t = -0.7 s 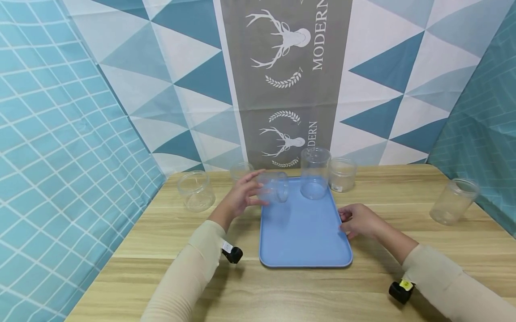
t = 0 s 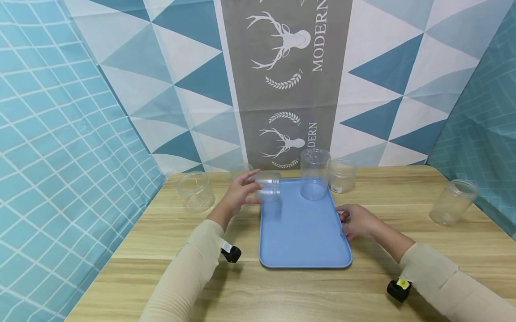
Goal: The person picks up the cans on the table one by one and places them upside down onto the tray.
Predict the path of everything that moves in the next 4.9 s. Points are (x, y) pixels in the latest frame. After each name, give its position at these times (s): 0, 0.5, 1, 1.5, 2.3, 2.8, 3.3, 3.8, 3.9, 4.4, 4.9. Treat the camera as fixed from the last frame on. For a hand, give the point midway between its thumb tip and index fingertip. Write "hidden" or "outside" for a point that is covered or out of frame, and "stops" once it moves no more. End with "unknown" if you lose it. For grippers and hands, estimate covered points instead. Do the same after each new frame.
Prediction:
short clear plastic jar: (265, 187) (270, 190) (274, 191) (275, 190) stops
left hand: (256, 179) (262, 181) (270, 183) (273, 185) (280, 186) (281, 186) (282, 186) (282, 185) (282, 185) (283, 187) (284, 191)
right hand: (337, 223) (337, 223) (336, 224) (336, 223) (335, 223) (336, 223) (336, 223) (336, 223) (336, 224) (339, 221) (343, 207)

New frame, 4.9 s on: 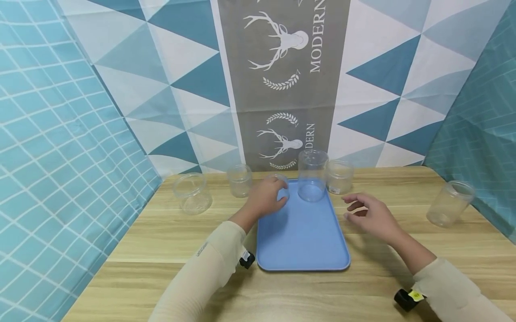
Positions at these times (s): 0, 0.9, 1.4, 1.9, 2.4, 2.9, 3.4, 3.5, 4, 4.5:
left hand: (282, 193) (289, 205) (298, 217) (310, 226) (324, 231) (339, 232) (346, 229) (347, 229) (354, 228) (359, 226)
right hand: (342, 208) (369, 205) (389, 202) (418, 198) (431, 197) (444, 195) (451, 194) (450, 194) (448, 193) (446, 192)

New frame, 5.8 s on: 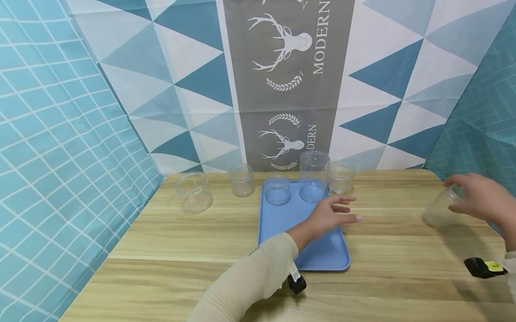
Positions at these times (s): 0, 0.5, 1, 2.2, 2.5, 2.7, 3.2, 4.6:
tall narrow clear plastic jar: (446, 206) (432, 206) (424, 210) (397, 207) (391, 208) (385, 208) (370, 204) (344, 205)
left hand: (356, 209) (355, 206) (351, 204) (330, 197) (326, 198) (321, 194) (311, 191) (318, 204)
right hand: (447, 198) (437, 198) (430, 203) (407, 203) (403, 206) (399, 207) (388, 207) (360, 209)

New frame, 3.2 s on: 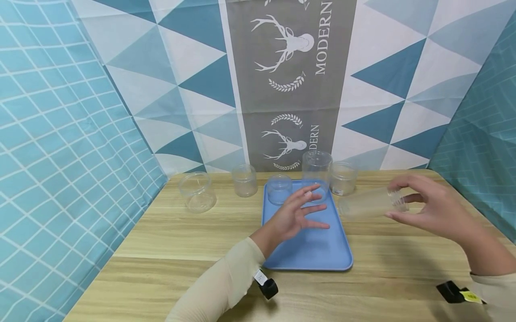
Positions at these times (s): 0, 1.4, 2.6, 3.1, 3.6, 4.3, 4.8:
tall narrow clear plastic jar: (372, 204) (346, 205) (314, 199) (298, 198) (291, 202) (285, 207) (282, 207)
left hand: (313, 190) (320, 203) (293, 195) (276, 193) (268, 192) (265, 193) (263, 193)
right hand: (390, 207) (362, 208) (364, 207) (356, 209) (347, 214) (339, 223) (338, 225)

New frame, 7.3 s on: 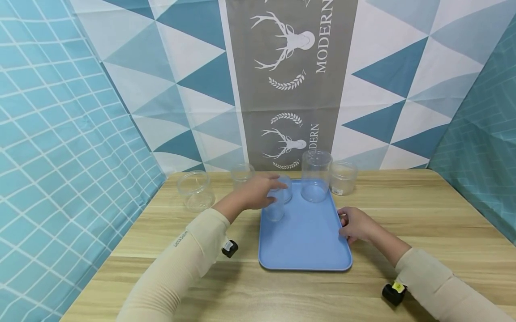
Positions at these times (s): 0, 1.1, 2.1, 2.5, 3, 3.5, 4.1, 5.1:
left hand: (277, 195) (272, 193) (251, 199) (238, 200) (223, 199) (208, 196) (199, 190) (199, 183)
right hand: (337, 226) (338, 230) (335, 221) (318, 230) (304, 239) (289, 241) (276, 239) (255, 232)

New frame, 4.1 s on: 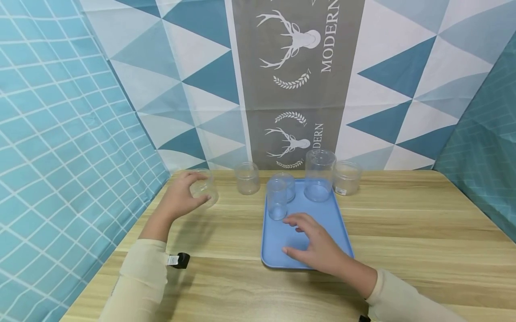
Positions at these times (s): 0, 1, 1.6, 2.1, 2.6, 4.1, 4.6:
right hand: (279, 238) (258, 231) (251, 226) (243, 224) (241, 223) (244, 216) (245, 218)

